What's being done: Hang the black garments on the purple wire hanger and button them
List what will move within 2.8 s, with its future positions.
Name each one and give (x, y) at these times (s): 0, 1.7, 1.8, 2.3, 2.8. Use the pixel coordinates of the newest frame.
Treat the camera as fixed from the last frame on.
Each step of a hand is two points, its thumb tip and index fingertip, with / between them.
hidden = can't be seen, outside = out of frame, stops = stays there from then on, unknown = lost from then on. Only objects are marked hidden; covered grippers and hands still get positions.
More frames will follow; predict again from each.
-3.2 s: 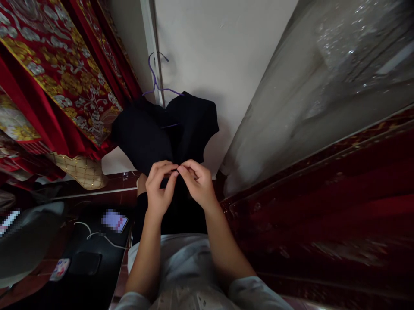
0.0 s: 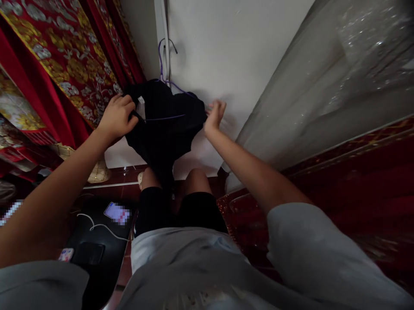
black garment: (162, 129) (143, 167) (142, 161) (174, 141) (172, 152)
left hand: (136, 118)/(135, 116) (138, 136)/(134, 140) (149, 133)/(148, 136) (158, 165)/(149, 166) (139, 133)/(133, 140)
right hand: (209, 101)/(206, 98) (162, 153)/(160, 149) (154, 154)/(151, 145) (179, 96)/(175, 94) (196, 114)/(200, 116)

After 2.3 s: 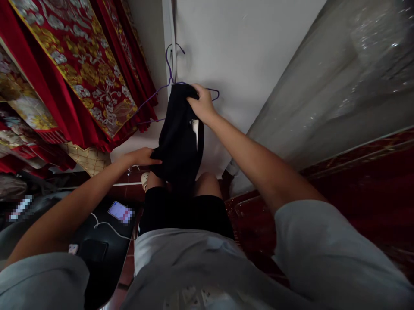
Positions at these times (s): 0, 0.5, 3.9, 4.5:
black garment: (179, 142) (177, 153) (175, 138) (177, 133)
left hand: (163, 165)/(154, 167) (145, 134)/(139, 141) (156, 163)/(154, 163) (182, 173)/(178, 165)
right hand: (186, 98)/(181, 96) (202, 116)/(206, 118) (184, 126)/(189, 106) (179, 159)/(182, 167)

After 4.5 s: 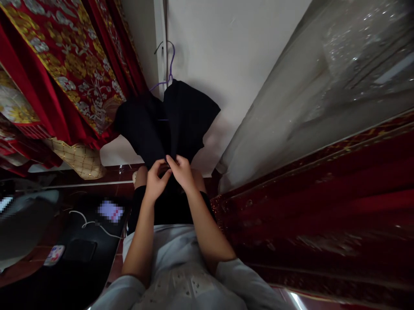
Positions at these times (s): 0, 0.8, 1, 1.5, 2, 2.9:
black garment: (167, 131) (167, 136) (166, 135) (171, 137) (168, 140) (168, 139)
left hand: (172, 170)/(167, 163) (170, 170)/(170, 170) (175, 172)/(176, 171) (165, 117)/(169, 106) (164, 108)/(166, 112) (173, 107)/(168, 107)
right hand: (169, 157)/(172, 164) (172, 136)/(178, 143) (181, 66)/(186, 74) (171, 117)/(172, 118) (168, 104)/(170, 114) (170, 100)/(174, 104)

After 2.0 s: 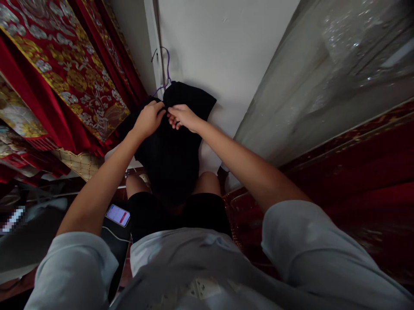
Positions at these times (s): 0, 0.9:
left hand: (163, 110)/(165, 114) (171, 108)/(167, 109)
right hand: (166, 107)/(168, 116) (168, 103)/(172, 106)

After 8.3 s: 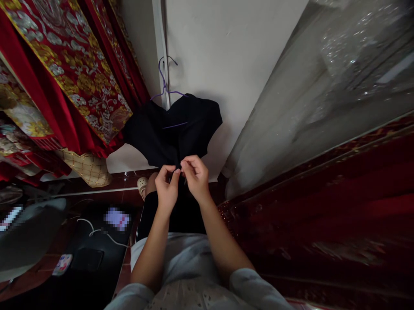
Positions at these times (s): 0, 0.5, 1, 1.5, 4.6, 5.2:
black garment: (175, 136) (177, 138) (172, 145) (173, 157) (177, 152) (174, 138)
purple wire hanger: (168, 98) (168, 98) (168, 98) (168, 98) (144, 100) (189, 84)
left hand: (179, 168)/(177, 169) (182, 157)/(182, 154) (153, 85)/(153, 94) (142, 139)/(138, 147) (151, 98)/(151, 103) (129, 110)/(141, 122)
right hand: (183, 162)/(183, 165) (173, 81)/(176, 86) (168, 119)/(168, 120) (171, 149)/(171, 150) (180, 134)/(177, 118) (201, 109)/(211, 89)

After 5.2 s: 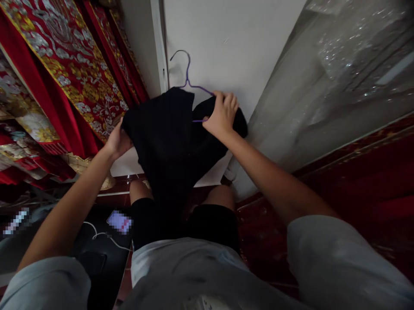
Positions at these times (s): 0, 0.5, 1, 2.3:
purple wire hanger: (188, 90) (173, 97) stops
left hand: (131, 116)/(143, 127) (152, 154)/(150, 154) (143, 168)/(140, 167) (193, 175)/(198, 177)
right hand: (201, 113)/(211, 94) (184, 132)/(180, 110) (176, 161)/(178, 170) (187, 98)/(190, 103)

